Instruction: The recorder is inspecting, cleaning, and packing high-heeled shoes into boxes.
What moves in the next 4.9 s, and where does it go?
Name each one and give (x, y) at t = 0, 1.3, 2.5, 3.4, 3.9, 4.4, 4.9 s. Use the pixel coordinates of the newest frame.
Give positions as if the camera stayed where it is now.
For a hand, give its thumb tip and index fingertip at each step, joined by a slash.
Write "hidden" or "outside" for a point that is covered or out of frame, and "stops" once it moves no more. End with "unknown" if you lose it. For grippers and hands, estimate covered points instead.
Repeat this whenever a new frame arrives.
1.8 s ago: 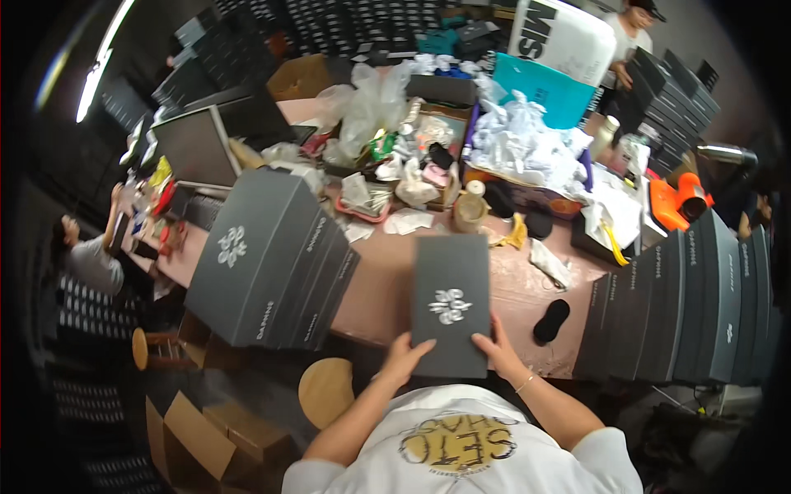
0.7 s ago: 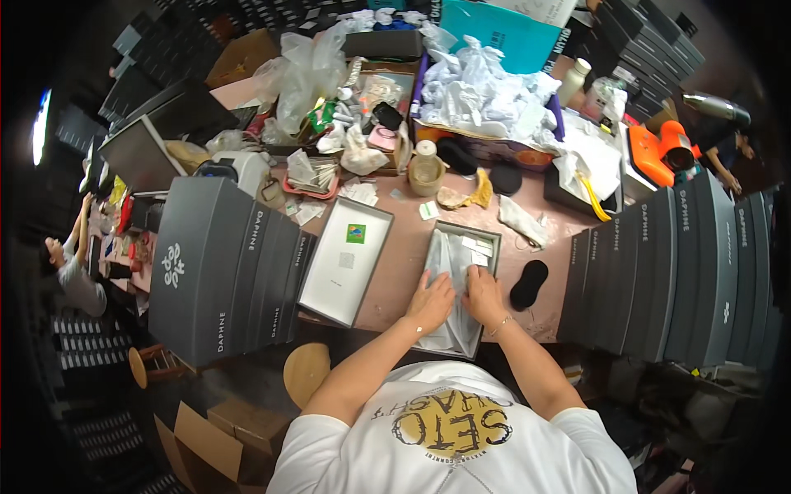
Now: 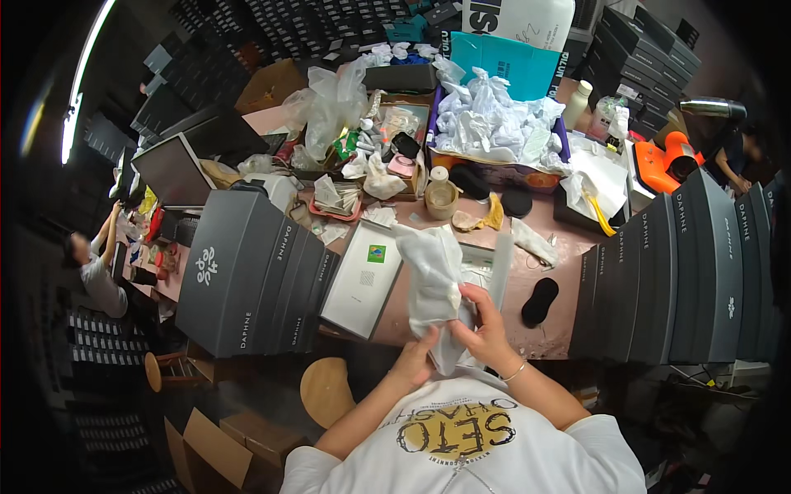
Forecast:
black high-heeled shoe: hidden (402, 293) (424, 334) (424, 327) (420, 329) (403, 340) (408, 341)
white translucent shoe bag: (433, 279) (420, 314) (354, 262) stops
left hand: (431, 326)/(440, 315) (383, 290)/(410, 284) (419, 322)/(438, 324) (436, 354)/(414, 321) (393, 338)/(409, 322) (386, 297)/(386, 292) (390, 296)/(394, 283)
right hand: (454, 318)/(462, 284) (450, 360)/(445, 339) (461, 321)/(442, 310) (473, 301)/(479, 283) (399, 315)/(410, 323) (379, 337)/(395, 334) (418, 350)/(417, 345)

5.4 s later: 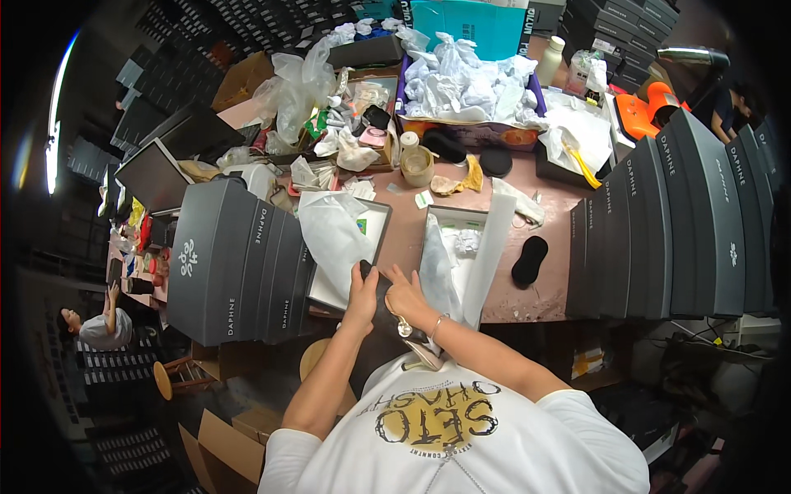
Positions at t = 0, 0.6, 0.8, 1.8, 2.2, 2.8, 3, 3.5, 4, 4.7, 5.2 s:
black high-heeled shoe: (393, 309) (405, 304) (401, 300) (410, 298) (345, 232) stops
black high-heeled shoe: hidden hidden hidden hidden (437, 260) (399, 268) (390, 256) (384, 267) (374, 267) (390, 258) (422, 249)
white translucent shoe bag: (438, 268) (438, 268) (438, 268) (438, 268) (434, 256) (398, 267) (384, 257) (382, 266) (370, 266) (388, 253) (417, 244)
white foam divider strip: (488, 257) (488, 257) (488, 257) (488, 257) (488, 257) (488, 257) (488, 257) (503, 237) (505, 223) (447, 251) (447, 251)
black oblong sponge: (529, 262) (529, 262) (529, 262) (529, 262) (529, 262) (529, 262) (529, 262) (529, 262) (529, 262) (529, 253) (525, 204)
crumpled white paper wad: (466, 242) (466, 242) (462, 243) (406, 282) hidden hidden hidden hidden hidden hidden hidden
left hand: (374, 268)/(370, 263) (401, 305)/(403, 295) (401, 308)/(405, 300) (412, 321)/(404, 299) (363, 262)/(336, 241) (387, 302)/(384, 288) (363, 299)/(374, 286) (354, 305)/(370, 293) (347, 307)/(361, 293) (358, 296)/(373, 284) (382, 289)/(394, 279)
right hand: (386, 302)/(390, 301) (421, 320)/(412, 309) (464, 246)/(461, 240) (399, 300)/(406, 244) (436, 296)/(449, 258) (423, 262)/(418, 236) (436, 292)/(436, 267) (502, 259)/(515, 227) (503, 251)/(523, 217) (538, 257)/(561, 239) (525, 193)/(540, 172)

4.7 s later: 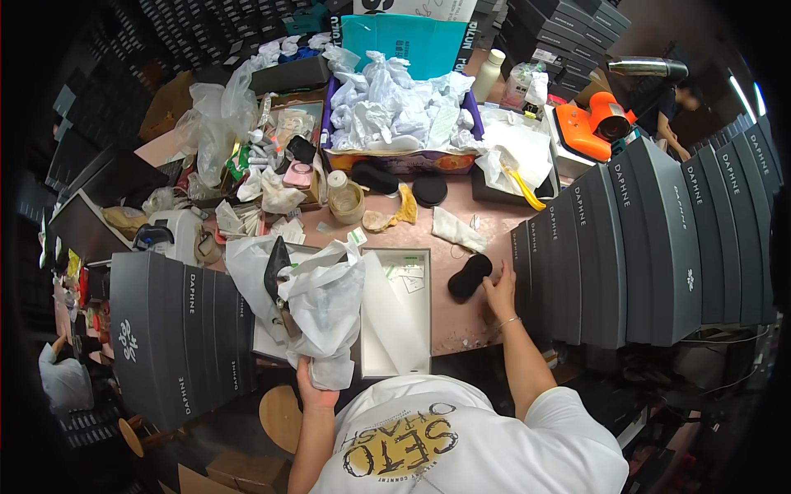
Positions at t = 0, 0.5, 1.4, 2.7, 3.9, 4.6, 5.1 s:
black high-heeled shoe: (328, 306) (359, 293) (333, 310) (489, 246) (376, 323) (348, 341) (359, 341)
white translucent shoe bag: (325, 308) (350, 288) (335, 324) (333, 293) (386, 289) stops
black oblong sponge: (470, 278) (461, 232) stops
crumpled white paper wad: hidden hidden hidden (492, 248) hidden (389, 270) (389, 270)
left hand: (302, 350)/(315, 336) (324, 341)/(335, 327) (309, 344)/(327, 319) (332, 344)/(323, 317) (384, 368)/(381, 339) (369, 377)/(368, 356) (362, 367)/(363, 345)
right hand: (479, 279)/(502, 258) (461, 219)/(476, 195) (386, 342)/(383, 342) (524, 252)/(511, 239) (374, 341)/(368, 319) (350, 326)/(355, 323) (338, 351)/(356, 346)

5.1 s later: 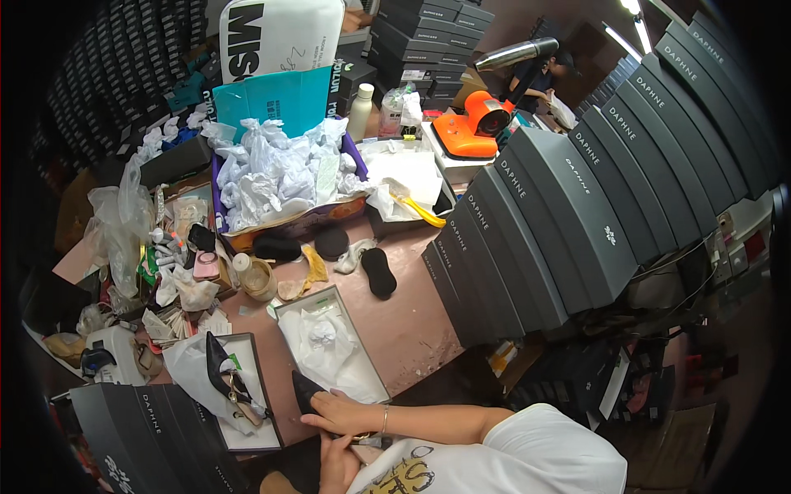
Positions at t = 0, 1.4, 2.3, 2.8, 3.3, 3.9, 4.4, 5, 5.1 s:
black high-heeled shoe: (319, 408) (321, 432) (309, 438) (307, 433) (319, 427) (299, 395) (265, 390) (307, 361) (318, 352)
crumpled white paper wad: (323, 331) (323, 331) (323, 331) (311, 327) (314, 419) (282, 394) hidden hidden hidden
left hand: (332, 431)/(324, 410) (270, 406)/(288, 394) (284, 435)/(287, 423) (320, 442)/(321, 428) (352, 441)/(317, 420) (306, 410)/(306, 394) (255, 401)/(301, 384) (291, 381)/(328, 368) (326, 370)/(348, 368)
right hand: (304, 424)/(318, 413) (281, 428)/(310, 427) (354, 482)/(323, 451) (318, 338)/(311, 323) (326, 428)/(303, 400) (311, 391)/(295, 353) (307, 454)/(307, 444) (335, 409)/(337, 401) (352, 363)/(352, 358)

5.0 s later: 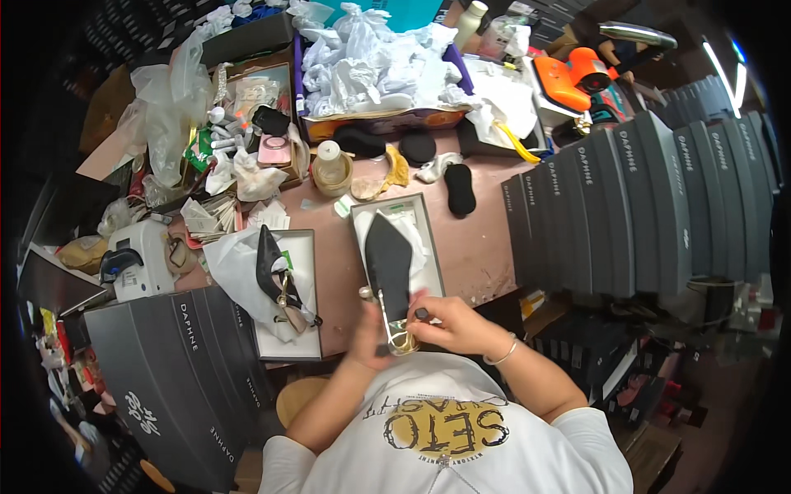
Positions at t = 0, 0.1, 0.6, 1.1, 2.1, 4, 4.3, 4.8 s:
black high-heeled shoe: (389, 274) (398, 269) (357, 262) (320, 252) (295, 241) (373, 211) (387, 207) (386, 229)
black oblong sponge: (460, 190) (460, 190) (471, 213) (424, 337) (391, 356) (445, 225) (443, 229) (458, 239)
left hand: (368, 294)/(404, 285) (404, 286)/(423, 287) (352, 268)/(391, 268) (306, 276)/(351, 274) (279, 271)/(317, 269) (346, 221)/(389, 204) (358, 216)/(391, 205) (356, 237)/(390, 231)
right hand: (414, 332)/(415, 323) (437, 284)/(435, 279) (473, 226)/(479, 202) (439, 352)/(427, 330) (401, 361)/(391, 343) (446, 231)/(459, 211) (442, 238)/(454, 216) (459, 243)/(468, 219)

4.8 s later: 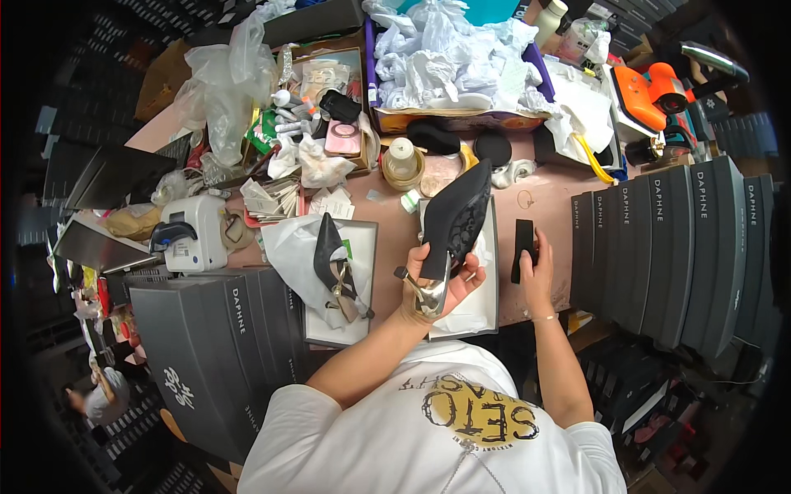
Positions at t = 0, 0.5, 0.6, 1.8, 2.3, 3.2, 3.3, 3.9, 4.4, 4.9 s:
black high-heeled shoe: (334, 266) (334, 266) (334, 266) (341, 277) (347, 267) (349, 267) (345, 267) (445, 289) (434, 248) (445, 284)
black high-heeled shoe: (454, 232) (434, 237) (448, 249) (473, 262) (473, 262) (473, 262) (473, 262) (473, 262) (473, 262) (474, 273)
black oblong sponge: (523, 251) (448, 345) (483, 323) (457, 340) (380, 335) (411, 354) (430, 351) (511, 221) (527, 218) (527, 218)
crumpled white paper wad: hidden hidden hidden hidden hidden hidden hidden hidden (434, 242) (456, 270)
left hand: (423, 240)/(459, 239) (424, 262)/(439, 268) (442, 286)/(438, 272) (336, 286)/(366, 269) (359, 276)/(379, 248) (371, 274)/(375, 277) (366, 271)/(369, 276) (432, 291)/(452, 311) (420, 274)/(428, 262) (413, 271)/(417, 246)
right hand: (523, 255)/(536, 231) (462, 359)/(453, 337) (490, 342)/(486, 319) (466, 345)/(456, 318) (396, 362)/(378, 338) (425, 371)/(409, 349) (451, 365)/(438, 344) (515, 220)/(519, 207) (463, 299)/(477, 250) (463, 311)/(447, 307)

